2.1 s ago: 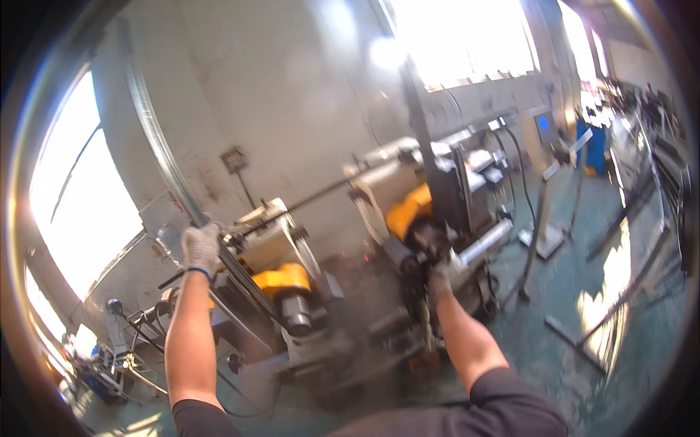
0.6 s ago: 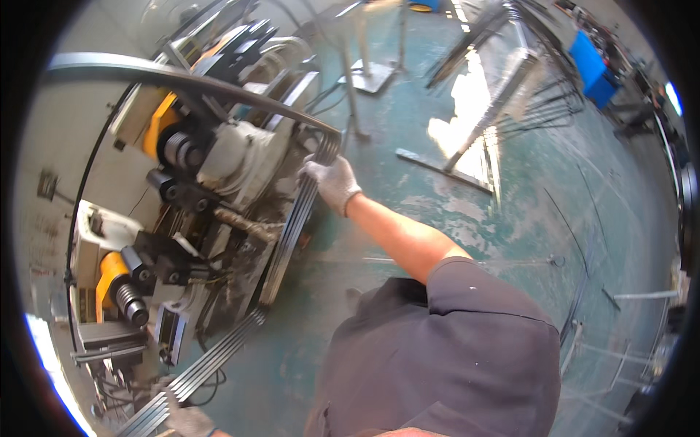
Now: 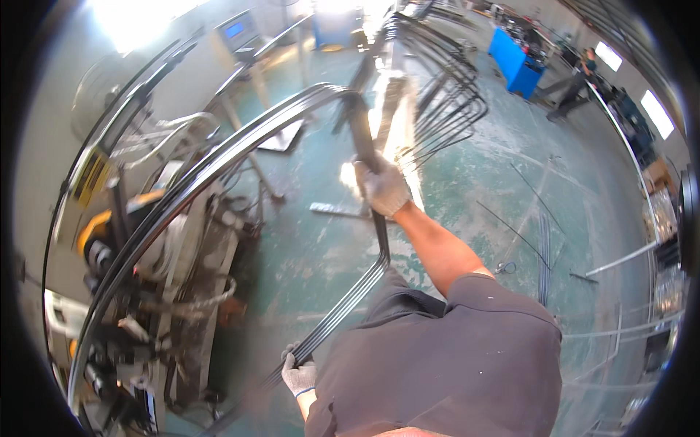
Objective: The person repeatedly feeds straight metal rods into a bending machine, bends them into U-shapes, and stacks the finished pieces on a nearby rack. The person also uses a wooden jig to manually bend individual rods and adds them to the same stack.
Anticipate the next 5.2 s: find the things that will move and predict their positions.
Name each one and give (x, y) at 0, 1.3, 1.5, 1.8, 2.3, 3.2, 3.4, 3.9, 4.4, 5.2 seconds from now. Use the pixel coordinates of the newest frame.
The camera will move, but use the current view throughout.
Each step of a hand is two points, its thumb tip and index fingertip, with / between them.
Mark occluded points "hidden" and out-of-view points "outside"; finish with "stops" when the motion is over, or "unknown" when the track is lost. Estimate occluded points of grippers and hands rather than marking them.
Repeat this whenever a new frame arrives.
bundle of U-shaped metal rods: (381, 235) (440, 59) (437, 49) hidden hidden hidden hidden hidden hidden hidden
single U-shaped metal rod: hidden hidden (404, 56) (406, 71) (411, 320) outside outside outside outside hidden
left hand: (289, 354)/(285, 351) (344, 262)/(341, 259) (335, 269)/(333, 266) (349, 271)/(343, 271) (373, 408)/(379, 390) outside outside outside outside unknown
right hand: (355, 162)/(355, 165) (413, 54)/(402, 40) (412, 59)/(402, 52) (414, 74)/(406, 70) (410, 315)/(389, 314) outside outside outside unknown

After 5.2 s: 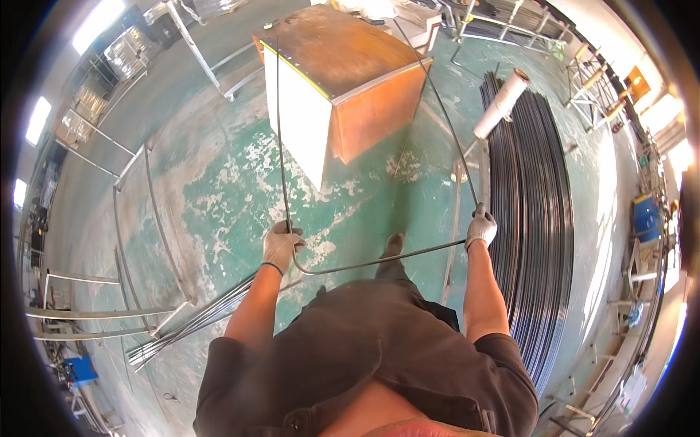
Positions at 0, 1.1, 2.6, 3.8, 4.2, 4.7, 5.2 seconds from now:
single U-shaped metal rod: (383, 260) (377, 87) (385, 90) stops
left hand: (296, 236)/(293, 223) (327, 107)/(316, 105) (355, 112)/(352, 110) stops
right hand: (482, 204)/(475, 213) (422, 60)/(423, 68) (422, 68)/(421, 68) stops

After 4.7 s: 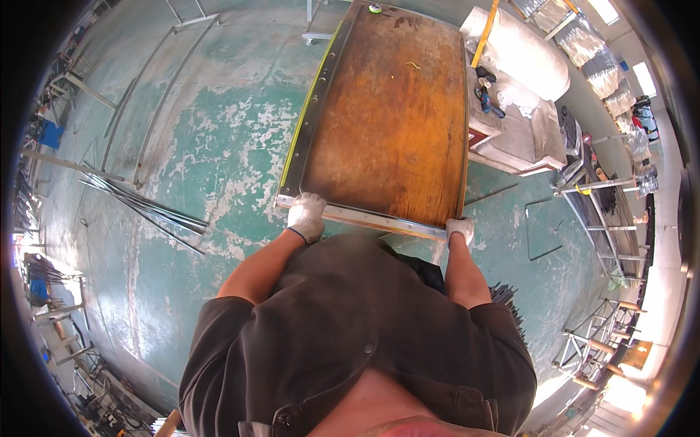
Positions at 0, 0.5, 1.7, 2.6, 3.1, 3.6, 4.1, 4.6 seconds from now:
single U-shaped metal rod: (380, 214) (380, 214) (379, 213) (392, 210) (467, 215) (387, 214) (375, 215) (377, 213)
left hand: (318, 215)/(322, 207) (318, 215)/(322, 208) (318, 212)/(320, 206) (316, 209)/(320, 205) (342, 199)/(345, 195) (343, 159)/(344, 157) (307, 164)/(304, 160) (327, 207)/(328, 205)
right hand: (454, 223)/(460, 219) (454, 224)/(460, 220) (453, 223)/(459, 219) (497, 192)/(485, 188) (533, 192)/(527, 161) (332, 202)/(335, 189) (426, 229)/(430, 225) (413, 224)/(415, 222)

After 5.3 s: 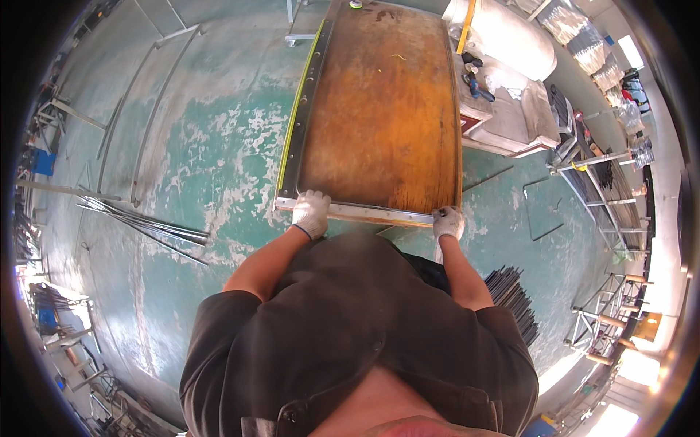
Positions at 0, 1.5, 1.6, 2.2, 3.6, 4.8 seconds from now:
left hand: (323, 211)/(325, 205) (325, 208)/(325, 204) (325, 208)/(325, 203) (325, 208)/(325, 204) (323, 211)/(323, 204) (300, 212)/(297, 207)
right hand: (435, 212)/(439, 212) (445, 213)/(453, 208) (445, 213)/(453, 208) (444, 213)/(452, 208) (450, 208)/(461, 203) (461, 194)/(468, 189)

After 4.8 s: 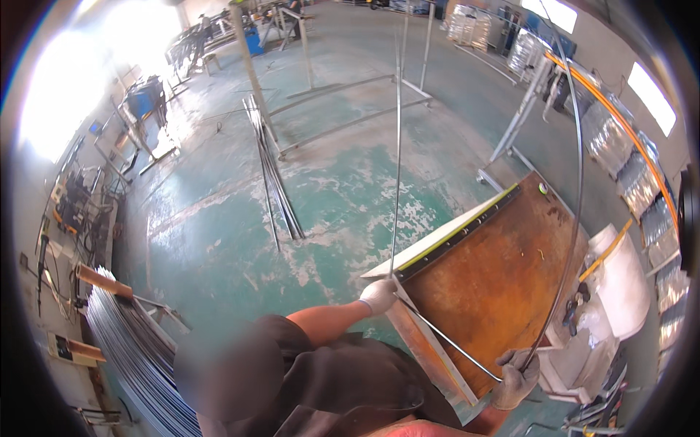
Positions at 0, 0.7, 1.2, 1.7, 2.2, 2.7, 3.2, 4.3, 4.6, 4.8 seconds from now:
single U-shaped metal rod: (448, 341) (284, 262) (215, 159) (190, 131) (182, 114) (159, 104) (142, 95) (134, 96) (138, 96) (141, 91)
left hand: (395, 296)/(395, 291) (252, 242)/(252, 244) (196, 143)/(207, 142) (167, 126)/(169, 124) (147, 115)/(148, 114) (135, 123)/(137, 123) (135, 140)/(136, 140) (126, 146)/(127, 147) stops
right hand: (510, 368)/(518, 367) (296, 224)/(293, 219) (221, 166)/(218, 164) (190, 137)/(193, 138) (187, 123)/(191, 124) (157, 103)/(162, 106) (141, 96)/(146, 97) (132, 95)/(133, 94) (135, 101)/(137, 99) (138, 96)/(140, 95)

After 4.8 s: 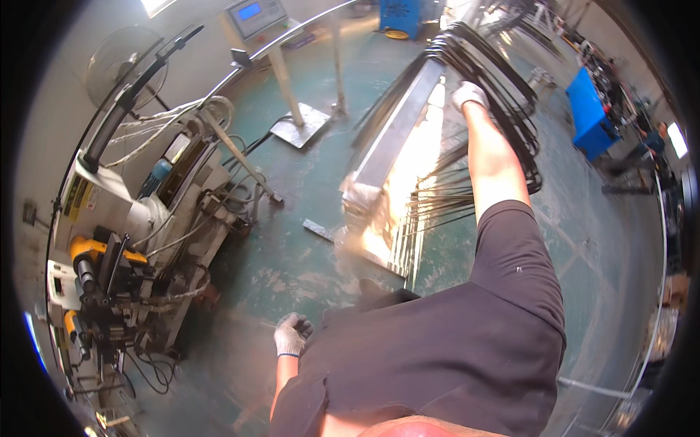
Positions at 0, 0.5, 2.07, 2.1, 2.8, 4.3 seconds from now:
left hand: (292, 311)/(293, 309) (296, 329)/(298, 328) outside outside outside outside
right hand: (454, 92)/(458, 88) (390, 201)/(392, 193) unknown

